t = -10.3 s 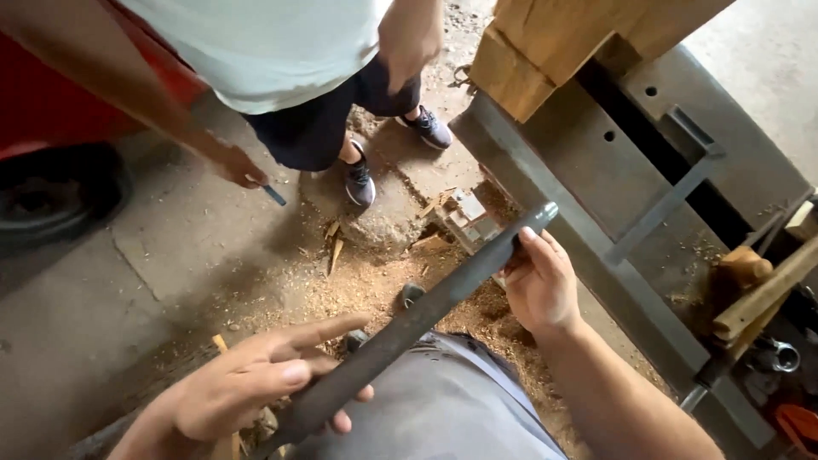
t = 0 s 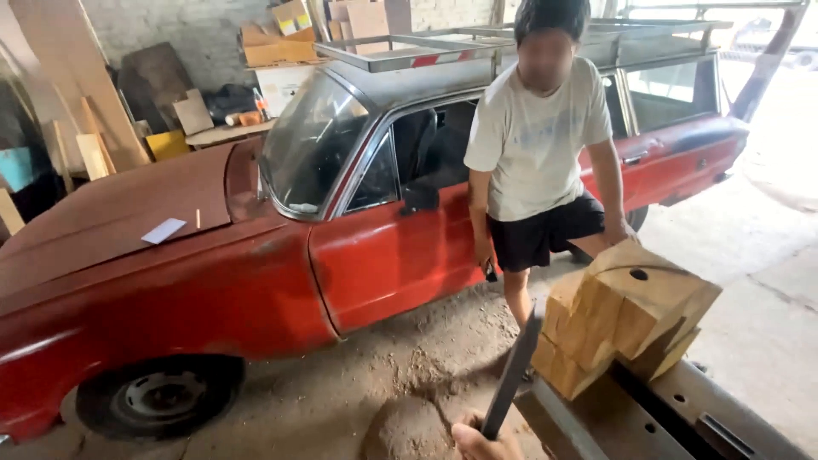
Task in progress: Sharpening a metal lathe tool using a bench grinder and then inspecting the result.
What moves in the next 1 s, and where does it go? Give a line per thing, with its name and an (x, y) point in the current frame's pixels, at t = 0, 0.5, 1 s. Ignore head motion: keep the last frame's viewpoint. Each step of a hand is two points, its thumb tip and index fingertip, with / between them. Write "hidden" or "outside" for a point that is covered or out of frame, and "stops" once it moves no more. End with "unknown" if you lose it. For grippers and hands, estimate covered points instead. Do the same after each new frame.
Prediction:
flat dark metal lathe chisel: (513, 377) (468, 404) outside
right hand: (454, 425)/(466, 439) (439, 441)/(467, 458) outside

